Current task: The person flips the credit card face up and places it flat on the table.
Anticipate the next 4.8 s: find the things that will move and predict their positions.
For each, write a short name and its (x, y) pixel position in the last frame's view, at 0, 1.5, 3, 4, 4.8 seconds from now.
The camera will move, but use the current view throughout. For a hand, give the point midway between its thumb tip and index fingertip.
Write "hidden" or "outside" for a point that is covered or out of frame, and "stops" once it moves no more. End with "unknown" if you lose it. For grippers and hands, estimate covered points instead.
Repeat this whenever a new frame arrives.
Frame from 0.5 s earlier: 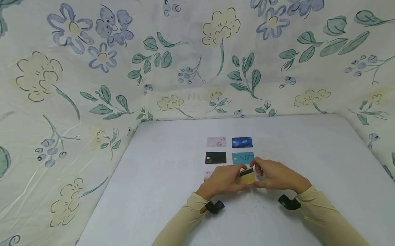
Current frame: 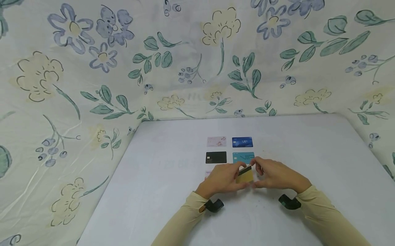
left hand: (236, 174) (238, 173) (236, 172) (230, 170) (228, 172)

